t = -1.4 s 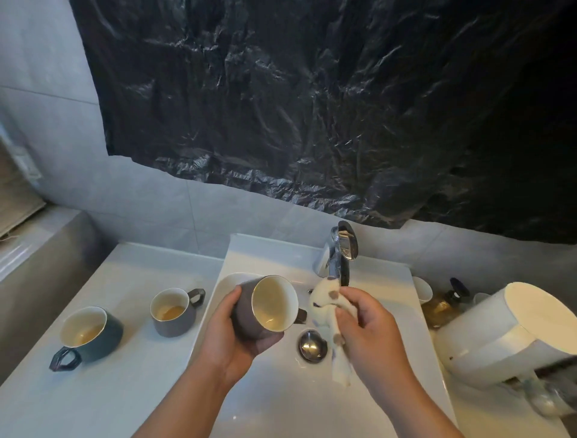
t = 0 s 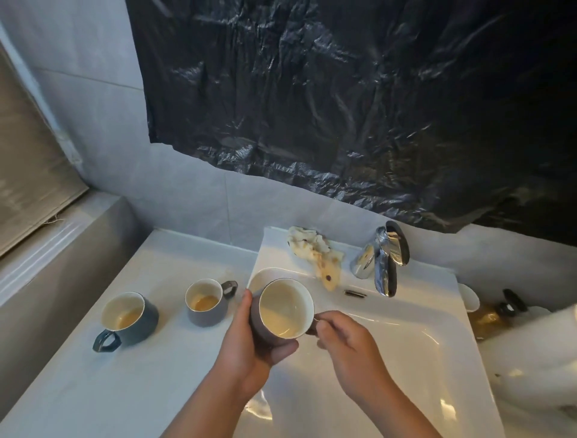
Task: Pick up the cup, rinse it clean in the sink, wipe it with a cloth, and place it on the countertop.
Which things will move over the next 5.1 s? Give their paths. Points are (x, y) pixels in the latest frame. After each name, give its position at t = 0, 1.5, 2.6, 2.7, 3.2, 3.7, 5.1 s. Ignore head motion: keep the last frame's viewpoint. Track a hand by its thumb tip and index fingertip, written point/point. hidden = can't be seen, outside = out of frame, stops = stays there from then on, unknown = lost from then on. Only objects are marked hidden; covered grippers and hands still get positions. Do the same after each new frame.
dark purple-brown mug: (283, 312) outside (138, 236) (143, 230) (157, 232) stops
left hand: (249, 289)/(278, 296) outside/(200, 408) (120, 225)/(123, 227) (127, 221)/(128, 222) (144, 228)/(147, 230) (142, 230)/(148, 227) (109, 272)/(118, 267)
right hand: (316, 322)/(304, 324) outside/(256, 431) (145, 233)/(148, 232) (149, 228)/(153, 228) (161, 233)/(164, 233) (158, 232)/(163, 235) (163, 278)/(166, 274)

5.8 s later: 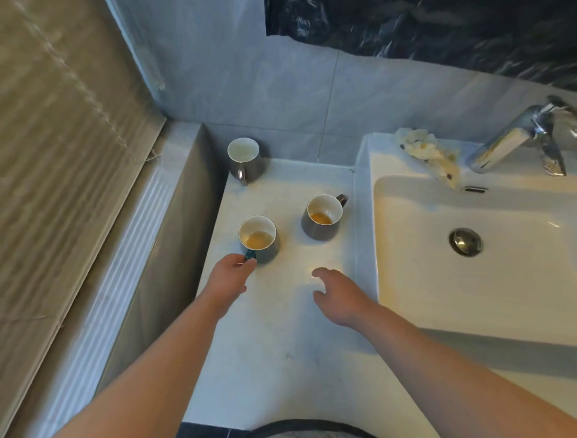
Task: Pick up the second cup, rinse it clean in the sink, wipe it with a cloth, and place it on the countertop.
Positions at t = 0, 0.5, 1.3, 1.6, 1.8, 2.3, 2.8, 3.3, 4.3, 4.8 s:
dark green mug: (260, 239) (257, 269) (336, 311) (449, 338) (535, 355) outside (557, 283) (497, 224) (498, 217) (492, 221)
chrome faucet lever: (563, 110) (563, 110) (563, 110) (563, 110) (563, 110) (563, 110) (563, 110) (558, 115) (566, 98) (562, 109)
left hand: (252, 259)/(252, 262) (240, 286)/(247, 295) (334, 330)/(329, 342) (463, 361)/(467, 380) outside/(544, 396) outside outside/(555, 303) (499, 227)/(489, 245) (496, 221)/(497, 231) (489, 223)/(490, 232)
right hand: (316, 288)/(313, 269) (314, 311)/(311, 283) (361, 285)/(348, 297) (510, 317)/(466, 328) outside/(565, 350) outside outside (564, 141)/outside outside (558, 195)/(547, 186)

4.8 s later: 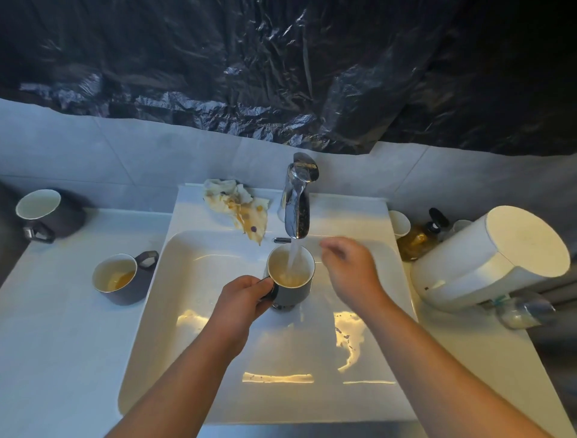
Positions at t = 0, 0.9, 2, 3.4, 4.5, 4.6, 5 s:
left hand: (265, 283)/(270, 292) (276, 287)/(288, 290) (269, 281)/(278, 289) (272, 278)/(278, 263) (283, 270)/(282, 284) stops
right hand: (325, 251)/(318, 241) (308, 249)/(298, 253) (304, 252)/(289, 253) (310, 257)/(301, 245) (320, 255)/(306, 254) (314, 259)/(298, 260) (305, 273)/(283, 271)

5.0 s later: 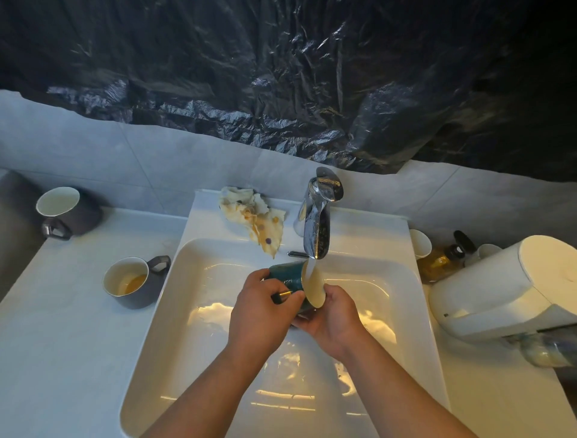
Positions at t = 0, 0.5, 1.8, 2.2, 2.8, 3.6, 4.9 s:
dark green mug: (298, 285) (311, 304) (304, 301) (311, 287) (318, 291) (283, 276) (299, 305)
chrome faucet lever: (329, 184) (329, 184) (329, 184) (329, 184) (329, 184) (311, 189) (325, 186)
left hand: (300, 291)/(294, 301) (285, 304)/(297, 306) (286, 308)/(294, 307) (292, 303)/(299, 301) (301, 298)/(307, 295) (291, 294)/(281, 288) (272, 300)/(278, 314)
right hand: (318, 291)/(295, 287) (323, 285)/(316, 274) (319, 283)/(311, 276) (319, 271)/(323, 260) (316, 274)/(334, 258) (316, 267)/(303, 266) (315, 222)/(309, 189)

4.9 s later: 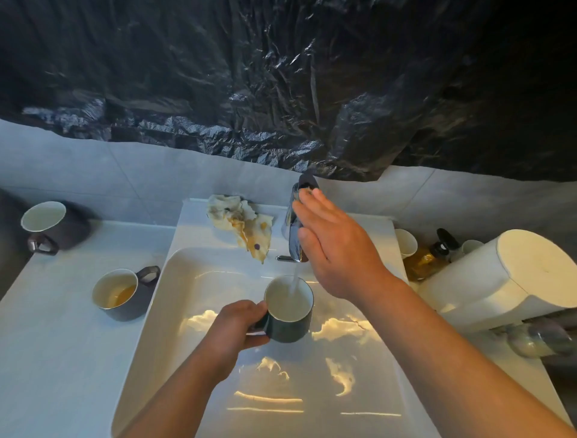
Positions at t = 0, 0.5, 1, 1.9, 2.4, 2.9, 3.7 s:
dark green mug: (288, 308) (285, 303) (268, 315) (241, 299) (232, 303) (197, 283) (187, 282)
cream spotted cloth: (242, 224) (242, 224) (242, 224) (242, 224) (242, 224) (242, 224) (245, 303)
left hand: (262, 305)/(268, 318) (278, 323)/(269, 325) (255, 354)/(246, 287) (216, 334)/(205, 277) (224, 354)/(201, 279) (182, 277)/(170, 266) (164, 281)/(160, 271)
right hand: (298, 226)/(292, 194) (312, 278)/(293, 292) (284, 306)/(280, 297) (258, 321)/(252, 271) (253, 277)/(244, 283) (254, 244)/(236, 282) (245, 279)/(241, 280)

